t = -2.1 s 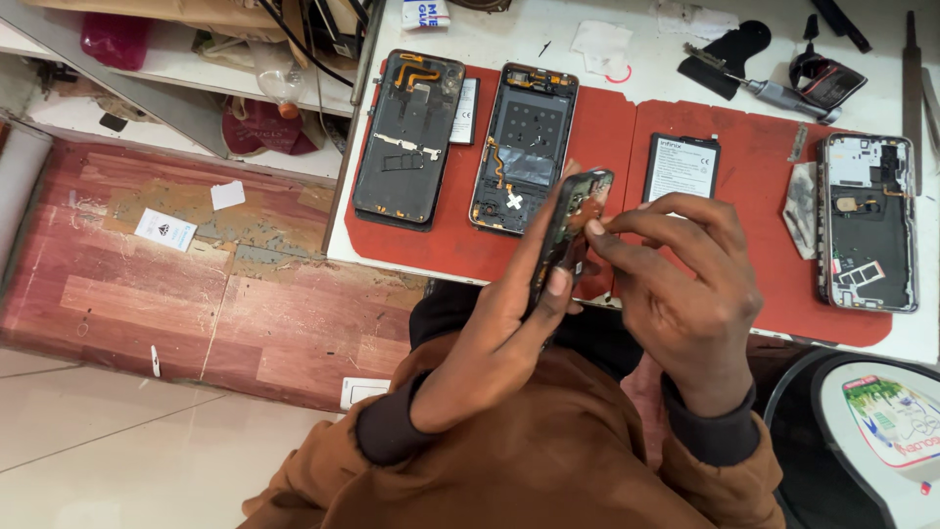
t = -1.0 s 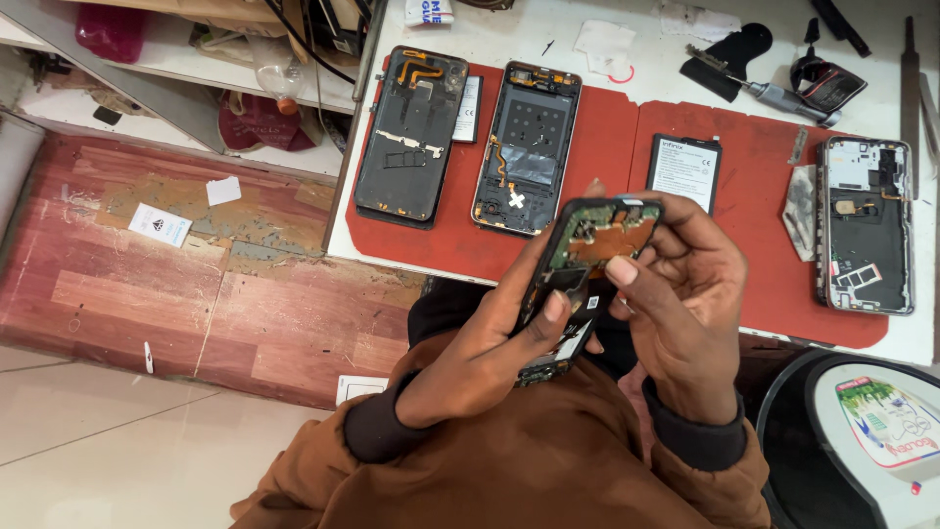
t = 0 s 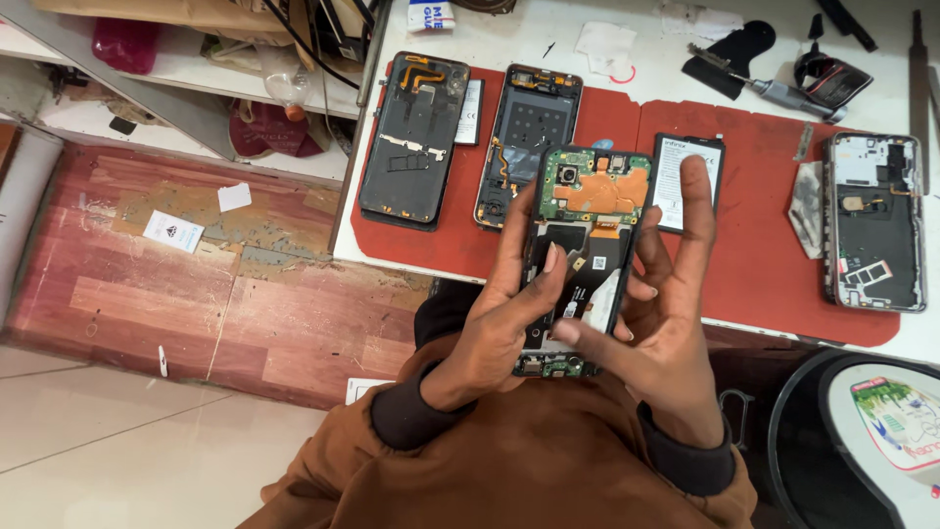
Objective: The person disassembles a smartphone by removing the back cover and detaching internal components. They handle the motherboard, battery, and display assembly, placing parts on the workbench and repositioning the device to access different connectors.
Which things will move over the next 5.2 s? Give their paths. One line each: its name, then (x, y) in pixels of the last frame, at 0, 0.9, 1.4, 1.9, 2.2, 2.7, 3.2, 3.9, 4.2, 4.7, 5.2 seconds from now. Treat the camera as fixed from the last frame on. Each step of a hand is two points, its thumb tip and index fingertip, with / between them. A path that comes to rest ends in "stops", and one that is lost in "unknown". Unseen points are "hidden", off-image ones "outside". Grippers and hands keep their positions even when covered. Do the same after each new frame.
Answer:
opened smartphone with exposed green and copper motherboard: (582, 262) (592, 269) (599, 271) (595, 272) (591, 273) (584, 270) (569, 260) (562, 262) (559, 260) (561, 250) (567, 241)
left hand: (553, 254)/(554, 175) (593, 295)/(570, 190) (601, 293)/(587, 198) (602, 287)/(586, 205) (596, 293)/(581, 201) (586, 278)/(574, 211) (578, 264)/(550, 206) (577, 269)/(556, 206) (570, 268)/(543, 198) (562, 272)/(542, 194) (559, 280)/(543, 194)
right hand: (562, 327)/(703, 165) (601, 262)/(621, 202) (614, 261)/(619, 214) (621, 254)/(620, 218) (616, 250)/(614, 218) (608, 247)/(619, 199) (597, 237)/(620, 223) (603, 240)/(604, 225) (606, 239)/(595, 225) (608, 251)/(586, 228) (589, 240)/(593, 221)

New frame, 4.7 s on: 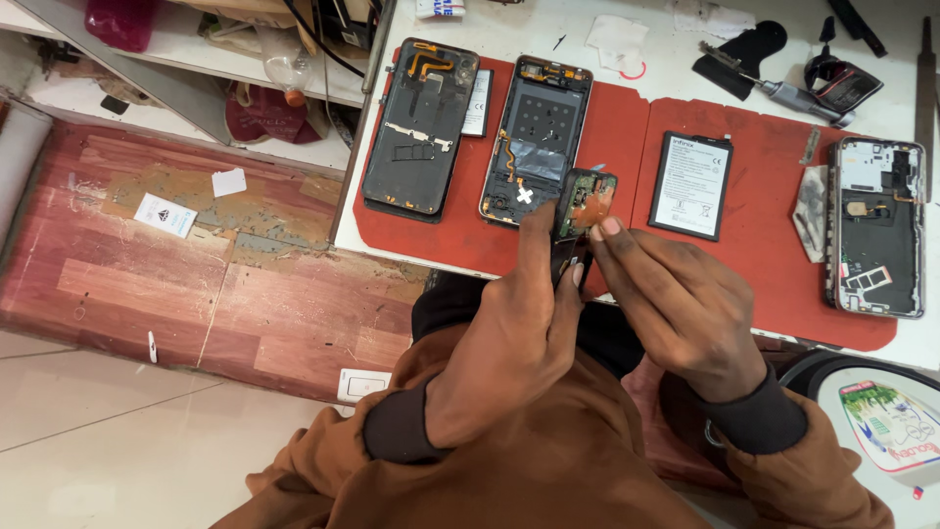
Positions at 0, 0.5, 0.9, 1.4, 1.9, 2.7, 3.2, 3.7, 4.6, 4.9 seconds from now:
opened smartphone with exposed green and copper motherboard: (573, 253) (579, 243) (588, 238) (597, 232) (600, 232) (565, 250) (564, 249) (555, 239) (553, 289) (561, 294)
left hand: (574, 275)/(555, 195) (570, 283)/(557, 195) (581, 297)/(560, 198) (587, 301)/(575, 205) (580, 301)/(577, 212) (567, 268)/(564, 196) (559, 279)/(549, 188) (545, 259)/(542, 171) (573, 255)/(567, 189) (599, 259)/(577, 164)
right hand: (620, 255)/(600, 230) (601, 242)/(607, 224) (600, 249)/(605, 229) (591, 267)/(600, 247) (599, 264)/(600, 246) (608, 244)/(595, 226) (599, 263)/(586, 232) (597, 251)/(582, 224) (666, 245)/(652, 194) (617, 258)/(624, 191)

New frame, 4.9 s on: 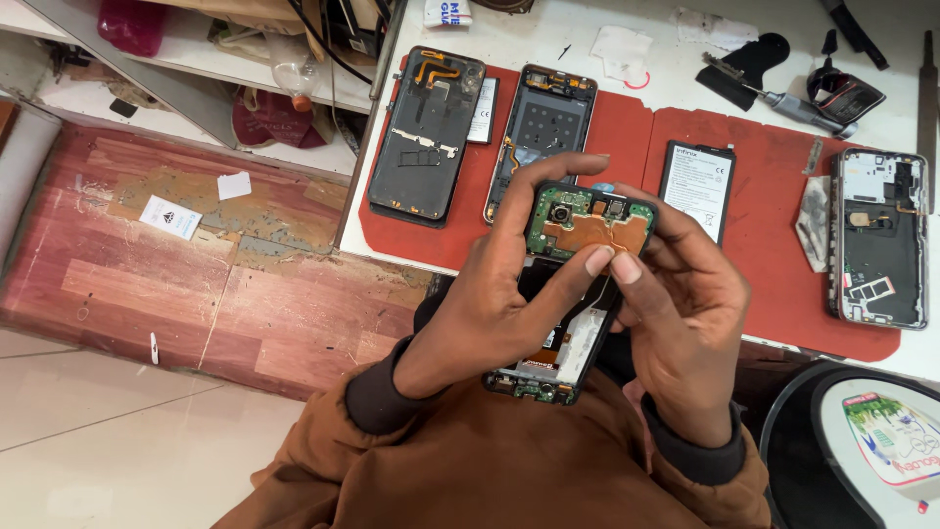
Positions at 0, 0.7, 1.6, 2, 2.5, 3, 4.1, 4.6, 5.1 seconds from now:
opened smartphone with exposed green and copper motherboard: (567, 291) (580, 281) (577, 278) (578, 274) (582, 273) (587, 271) (604, 311) (603, 296) (610, 289)
left hand: (606, 256)/(586, 164) (603, 263)/(598, 165) (589, 268)/(579, 157) (596, 268)/(576, 164) (599, 272)/(571, 168) (591, 290)/(589, 153) (605, 334)/(594, 253) (594, 320)/(593, 238) (594, 312)/(595, 217)
right hand: (622, 257)/(630, 193) (627, 256)/(637, 186) (615, 258)/(654, 170) (617, 257)/(655, 167) (618, 261)/(654, 168) (615, 256)/(641, 183) (641, 321)/(676, 240) (629, 300)/(661, 240) (628, 295)/(672, 223)

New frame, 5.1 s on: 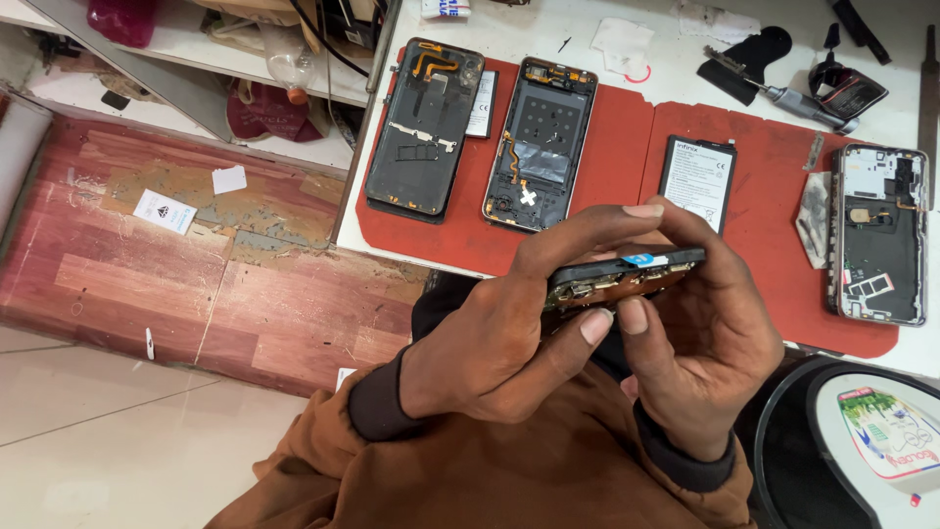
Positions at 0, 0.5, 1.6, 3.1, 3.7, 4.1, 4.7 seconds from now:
opened smartphone with exposed green and copper motherboard: (613, 289) (606, 285) (604, 290) (565, 282) (564, 284) (563, 283) (555, 286)
left hand: (596, 313)/(598, 216) (593, 305)/(599, 214) (603, 309)/(595, 229) (586, 262)/(570, 136) (581, 271)/(563, 146) (578, 274)/(566, 149) (577, 257)/(569, 140)
right hand: (631, 295)/(675, 222) (624, 291)/(661, 226) (629, 292)/(654, 231) (607, 250)/(614, 178) (604, 249)/(608, 196) (596, 251)/(602, 198) (599, 259)/(605, 171)

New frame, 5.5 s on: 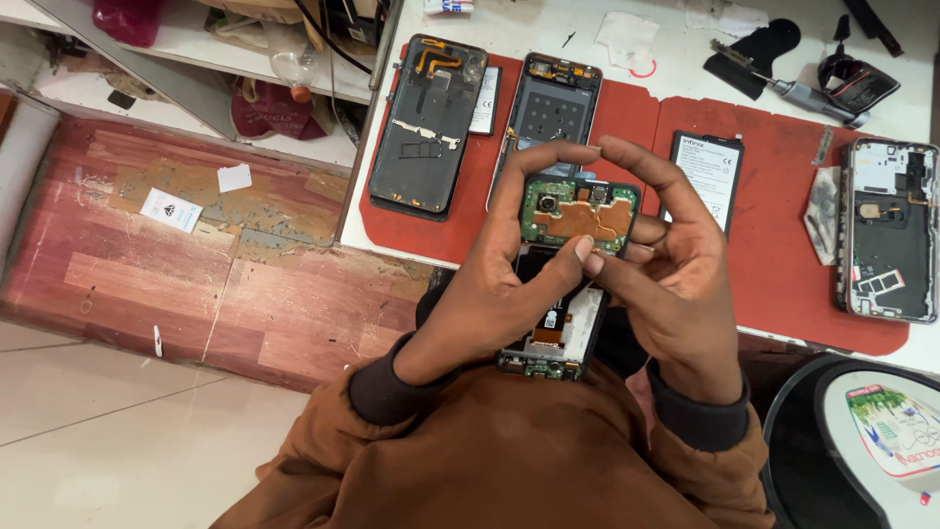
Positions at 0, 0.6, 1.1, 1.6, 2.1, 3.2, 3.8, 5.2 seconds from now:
opened smartphone with exposed green and copper motherboard: (562, 279) (559, 282) (554, 282) (561, 282) (558, 281) (576, 288) (589, 285) (591, 294)
left hand: (591, 248)/(574, 165) (583, 239)/(573, 168) (574, 235)/(565, 163) (582, 241)/(567, 165) (582, 242)/(571, 167) (590, 293)/(580, 166) (591, 304)/(601, 185) (600, 279)/(599, 164)
right hand: (586, 254)/(620, 149) (580, 257)/(603, 158) (560, 314)/(633, 144) (571, 276)/(616, 147) (572, 261)/(587, 174) (604, 260)/(616, 175) (630, 266)/(633, 188) (630, 258)/(663, 187)

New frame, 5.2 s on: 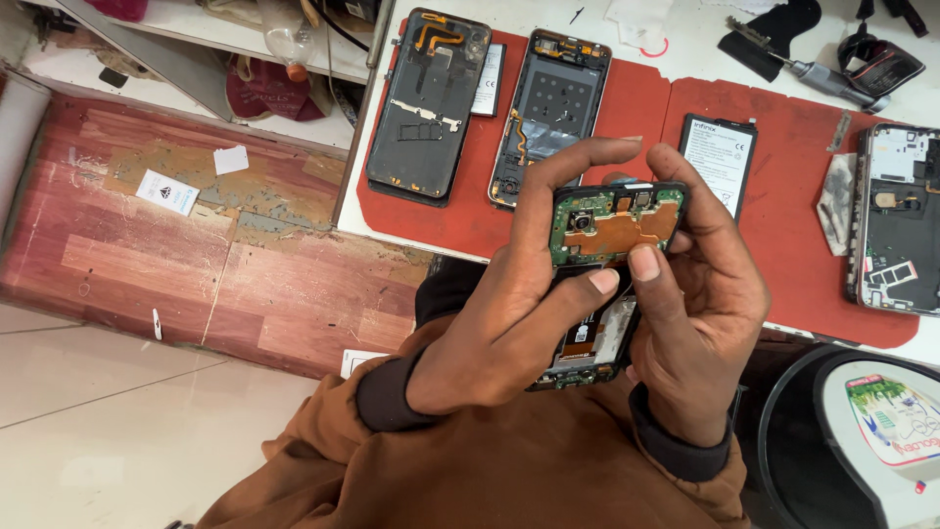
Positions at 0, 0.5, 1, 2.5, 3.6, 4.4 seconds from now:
opened smartphone with exposed green and copper motherboard: (599, 285) (606, 275) (602, 273) (600, 275) (584, 268) (569, 269)
left hand: (610, 271)/(610, 148) (615, 289)/(612, 160) (604, 283)/(603, 150) (615, 274)/(561, 158) (595, 263)/(549, 142) (579, 213)/(566, 116)
right hand: (640, 248)/(676, 173) (661, 252)/(662, 172) (642, 243)/(675, 165) (643, 264)/(669, 182) (613, 247)/(633, 181) (604, 228)/(615, 169)

